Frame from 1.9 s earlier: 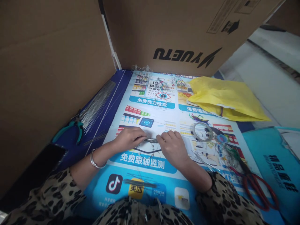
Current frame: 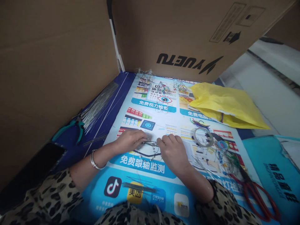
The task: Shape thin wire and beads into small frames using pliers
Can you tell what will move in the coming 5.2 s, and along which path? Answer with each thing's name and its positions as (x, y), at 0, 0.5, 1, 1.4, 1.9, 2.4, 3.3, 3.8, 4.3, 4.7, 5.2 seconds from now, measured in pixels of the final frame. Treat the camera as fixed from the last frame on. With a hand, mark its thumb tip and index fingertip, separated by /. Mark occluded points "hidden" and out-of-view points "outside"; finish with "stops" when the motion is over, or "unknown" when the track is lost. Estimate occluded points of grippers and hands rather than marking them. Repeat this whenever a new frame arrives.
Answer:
right hand: (162, 144)/(160, 143) (162, 144)/(160, 144) (162, 144)/(160, 144) (165, 145)/(162, 145) (165, 141)/(161, 142) (167, 139)/(165, 142) (161, 138)/(162, 142) stops

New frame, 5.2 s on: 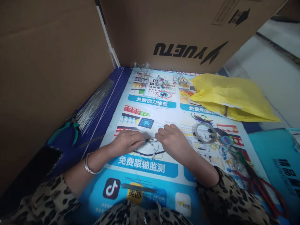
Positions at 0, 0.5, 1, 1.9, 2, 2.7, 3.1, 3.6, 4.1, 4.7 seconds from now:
yellow-handled needle-nose pliers: (157, 139) (165, 137) (168, 150) (161, 142) (160, 142) (165, 153) (166, 162) (166, 152) (161, 150) (166, 144)
small beaded wire frame: (145, 142) (145, 145) (145, 147) (148, 144) (148, 144) (146, 147) stops
right hand: (161, 137)/(161, 141) (172, 137)/(169, 138) (176, 151)/(173, 152) (166, 142)/(165, 143) (165, 141)/(164, 142) (172, 152)/(170, 153) (173, 159)/(169, 158) (174, 152)/(170, 150) (170, 151)/(166, 153) (173, 146)/(170, 146)

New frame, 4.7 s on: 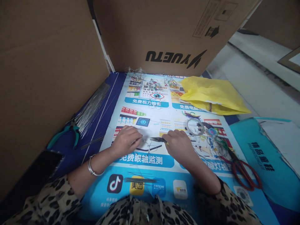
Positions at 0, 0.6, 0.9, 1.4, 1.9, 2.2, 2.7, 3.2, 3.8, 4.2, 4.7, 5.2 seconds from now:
yellow-handled needle-nose pliers: (162, 139) (160, 140) (160, 140) (160, 140) (160, 141) (164, 139) (162, 148) (162, 149) (173, 152) (162, 149) (161, 147) (173, 148)
left hand: (140, 138)/(141, 140) (142, 139)/(142, 141) (142, 141)/(142, 142) (144, 142)/(142, 144) (144, 144)/(143, 146) (142, 141)/(142, 143) (142, 140)/(141, 142) (142, 140)/(142, 142) (142, 141)/(142, 143) stops
right hand: (168, 140)/(165, 140) (166, 141)/(166, 143) (165, 140)/(167, 142) (165, 140)/(166, 144) (166, 141)/(166, 144) (169, 139)/(168, 140) (171, 148)/(168, 150) (168, 153)/(165, 152) (177, 154)/(177, 155) (164, 151)/(167, 151) (168, 147)/(168, 151) (178, 147)/(178, 149)

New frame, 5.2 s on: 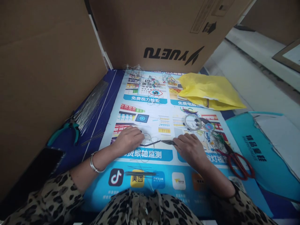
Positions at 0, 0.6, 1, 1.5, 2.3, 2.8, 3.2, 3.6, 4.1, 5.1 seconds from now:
yellow-handled needle-nose pliers: (172, 142) (157, 142) (158, 143) (171, 146) (161, 143) (155, 140) stops
left hand: (143, 137)/(141, 140) (143, 138)/(142, 140) (144, 139)/(141, 141) (143, 138)/(142, 141) (144, 139)/(142, 141) (142, 139)/(142, 140) (142, 140)/(144, 140) (142, 141)/(142, 142) (141, 142)/(142, 143) (141, 141)/(148, 139)
right hand: (176, 142)/(176, 144) (162, 140)/(162, 142) (165, 141)/(164, 144) (178, 145)/(175, 146) (168, 143)/(165, 143) (160, 136)/(159, 138) stops

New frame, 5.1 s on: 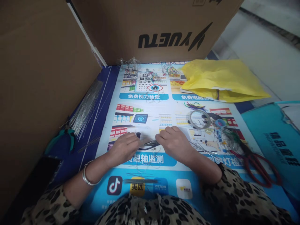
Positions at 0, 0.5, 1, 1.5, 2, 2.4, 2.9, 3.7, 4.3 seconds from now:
yellow-handled needle-nose pliers: (156, 142) (156, 143) (155, 141) (159, 136) (155, 141) (153, 142) stops
small beaded wire frame: (142, 147) (143, 147) (142, 144) (143, 138) (141, 142) (140, 142) (140, 142) (138, 142) (138, 142)
left hand: (139, 145)/(146, 144) (139, 145)/(145, 145) (139, 143)/(141, 143) (139, 140)/(142, 139) (138, 139)/(141, 140) (137, 140)/(141, 140) (140, 140)/(141, 140) (135, 139)/(137, 141) (137, 139)/(138, 140)
right hand: (161, 137)/(160, 140) (161, 138)/(160, 141) (160, 137)/(157, 136) (159, 140)/(158, 131) (155, 145)/(156, 140) (153, 145)/(156, 142) (153, 145)/(157, 142) (152, 144)/(155, 140) (153, 145)/(154, 140)

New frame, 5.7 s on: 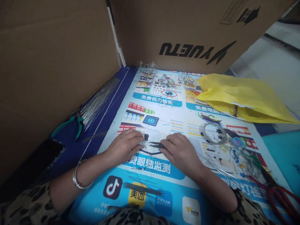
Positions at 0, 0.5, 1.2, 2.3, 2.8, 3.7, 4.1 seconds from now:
yellow-handled needle-nose pliers: (161, 145) (156, 144) (157, 143) (169, 139) (139, 185) (146, 181) (157, 166)
small beaded wire frame: (144, 144) (145, 146) (149, 147) (146, 143) (138, 138) (137, 137) (135, 137)
left hand: (142, 145)/(146, 140) (142, 146)/(144, 144) (144, 155)/(151, 152) (140, 145)/(146, 144) (135, 138)/(140, 136) (132, 137)/(138, 133) (131, 139)/(137, 134)
right hand: (161, 149)/(161, 145) (158, 146)/(160, 144) (159, 146)/(157, 138) (163, 146)/(168, 140) (141, 202)/(146, 187) (150, 186)/(149, 185) (151, 173)/(157, 178)

